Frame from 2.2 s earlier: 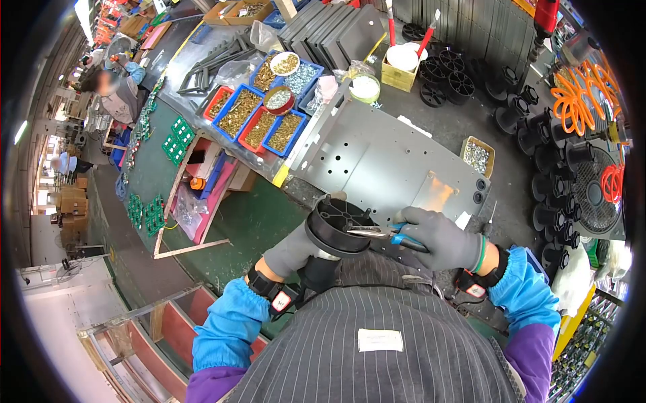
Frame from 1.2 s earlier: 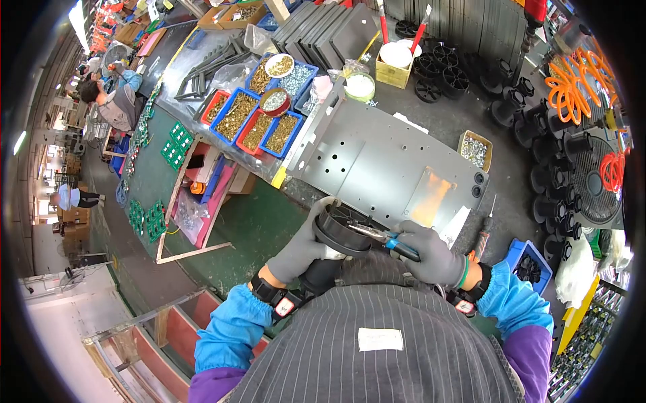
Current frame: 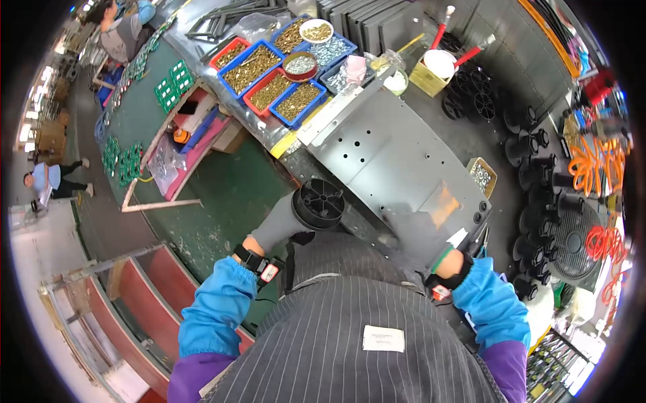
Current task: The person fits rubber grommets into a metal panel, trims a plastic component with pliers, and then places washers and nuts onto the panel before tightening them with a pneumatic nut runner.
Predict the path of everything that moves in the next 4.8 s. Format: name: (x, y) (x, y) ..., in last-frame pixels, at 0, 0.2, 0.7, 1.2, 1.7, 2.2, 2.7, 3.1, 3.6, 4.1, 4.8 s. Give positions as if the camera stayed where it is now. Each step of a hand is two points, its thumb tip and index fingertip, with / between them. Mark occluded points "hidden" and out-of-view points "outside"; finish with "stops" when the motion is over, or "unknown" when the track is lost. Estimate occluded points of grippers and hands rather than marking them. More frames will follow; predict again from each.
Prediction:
black round plastic component: (319, 204) (316, 202) (347, 166) hidden hidden hidden hidden hidden hidden hidden hidden
gray metal panel with holes: (396, 166) (376, 168) (379, 149) (399, 135) (406, 133) (397, 146) (405, 161) (426, 173) (416, 177) (417, 178) (422, 176)
left hand: (321, 225)/(317, 195) (318, 220)/(309, 192) (353, 187)/(342, 160) (372, 162)/(359, 138) (368, 158)/(363, 144) (357, 171)/(354, 156) (335, 180)/(336, 168) (347, 182)/(347, 170) stops
right hand: (391, 231)/(390, 215) (384, 224)/(379, 208) (415, 210)/(413, 200) (420, 211)/(422, 204) (420, 215)/(419, 204) (400, 226)/(397, 213) (396, 231)/(394, 216) (515, 180)/(513, 173) (479, 181)/(477, 171) (478, 177)/(478, 172) (488, 175)/(486, 173)

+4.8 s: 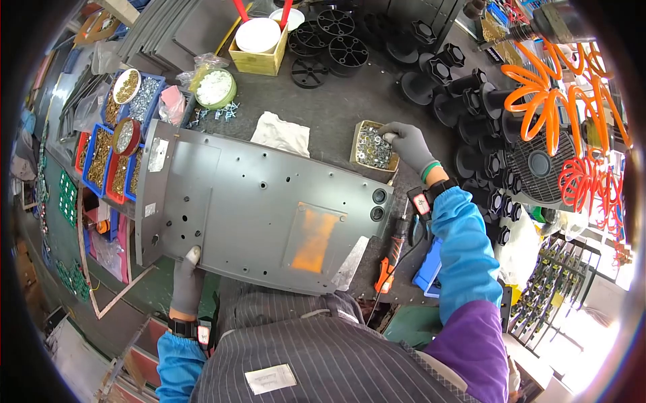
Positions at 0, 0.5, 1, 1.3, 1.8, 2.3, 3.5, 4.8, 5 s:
gray metal panel with holes: (262, 212) (263, 211) (261, 209) (259, 208) (233, 228) (224, 237) (223, 245) (251, 213) (258, 211)
right hand: (385, 138)/(382, 135) (381, 142)/(381, 137) (378, 140)/(375, 133) (382, 136)/(382, 128) (192, 205)/(196, 202) (181, 201)/(187, 201) (164, 227)/(165, 222) (404, 121)/(397, 108) (406, 143)/(401, 136)

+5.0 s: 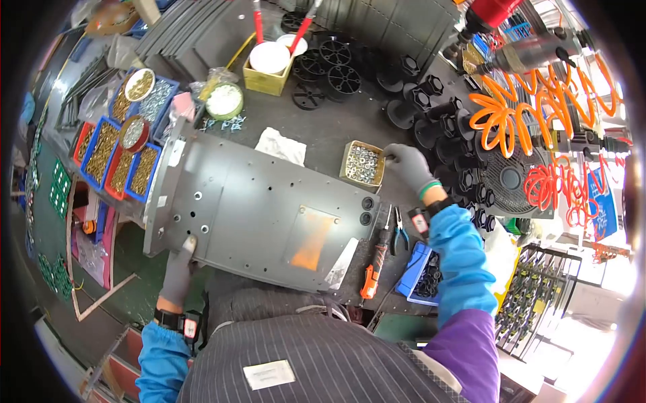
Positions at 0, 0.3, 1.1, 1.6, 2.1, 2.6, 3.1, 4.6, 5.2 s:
gray metal panel with holes: (260, 214) (260, 216) (259, 216) (257, 217) (258, 217) (259, 217) (258, 218) (253, 216) (232, 230)
right hand: (390, 160)/(385, 154) (367, 162)/(363, 155) (353, 164)/(352, 159) (354, 166)/(349, 158) (362, 156)/(360, 151) (364, 165)/(359, 159) (359, 170)/(352, 164) (293, 172)/(287, 164) (196, 198)/(200, 194)

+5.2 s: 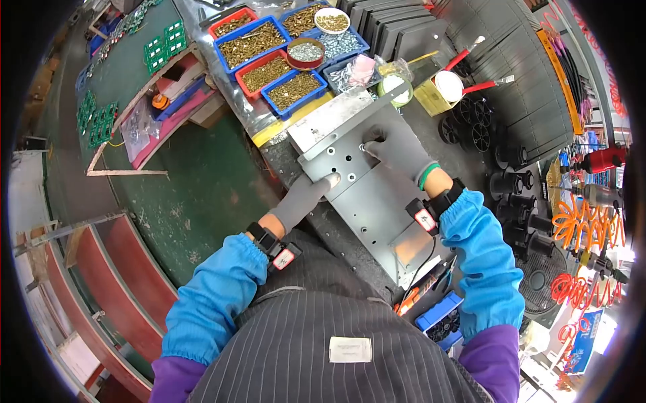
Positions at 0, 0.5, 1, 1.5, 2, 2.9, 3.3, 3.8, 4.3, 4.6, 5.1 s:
left hand: (336, 178)/(337, 174) (336, 181)/(336, 176) (336, 179)/(337, 174) (336, 180)/(336, 175) (336, 180)/(336, 171) (330, 176)/(318, 171) stops
right hand: (370, 149)/(370, 147) (353, 177)/(350, 176) (356, 169)/(353, 165) (335, 147)/(340, 154) (397, 148)/(396, 146) (464, 209)/(463, 204) (464, 208)/(463, 205) (466, 207)/(464, 202) (458, 209)/(458, 204) (457, 207)/(456, 200) (464, 207)/(461, 203)

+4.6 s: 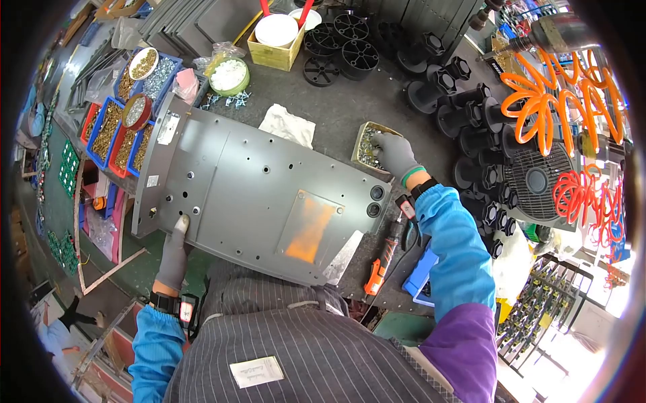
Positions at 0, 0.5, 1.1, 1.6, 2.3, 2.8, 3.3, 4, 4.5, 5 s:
gray metal panel with holes: (260, 195) (261, 195) (262, 194) (246, 199) (229, 209) (236, 206) (230, 210) stops
left hand: (182, 219)/(188, 212) (182, 218)/(187, 210) (182, 218)/(188, 210) (185, 220)/(192, 209) (188, 222)/(199, 211) (196, 219)/(205, 209) (190, 222)/(200, 209) stops
right hand: (377, 150)/(373, 142) (382, 147)/(376, 144) (382, 150)/(375, 143) (282, 175)/(276, 164) (198, 190)/(189, 189) (186, 174)/(187, 172) (187, 186)/(185, 176) (181, 194)/(187, 177) (189, 223)/(189, 213) (187, 224)/(188, 214)

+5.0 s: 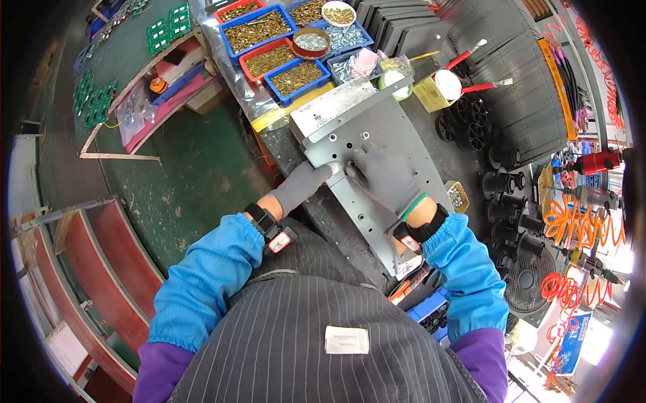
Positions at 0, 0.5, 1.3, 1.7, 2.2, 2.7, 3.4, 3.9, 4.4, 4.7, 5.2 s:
gray metal panel with holes: (378, 181) (378, 181) (377, 181) (380, 184) (376, 189) (380, 192) (382, 195) (380, 197) (381, 190) (383, 192) (380, 184)
right hand: (354, 170)/(356, 163) (353, 170)/(357, 161) (366, 164)/(368, 155) (336, 145)/(342, 142) (342, 152)/(337, 147) (342, 153)/(337, 145) (340, 155)/(336, 146) (337, 149)/(337, 137) (336, 150)/(334, 141) (337, 148)/(337, 137) (338, 144)/(341, 135)

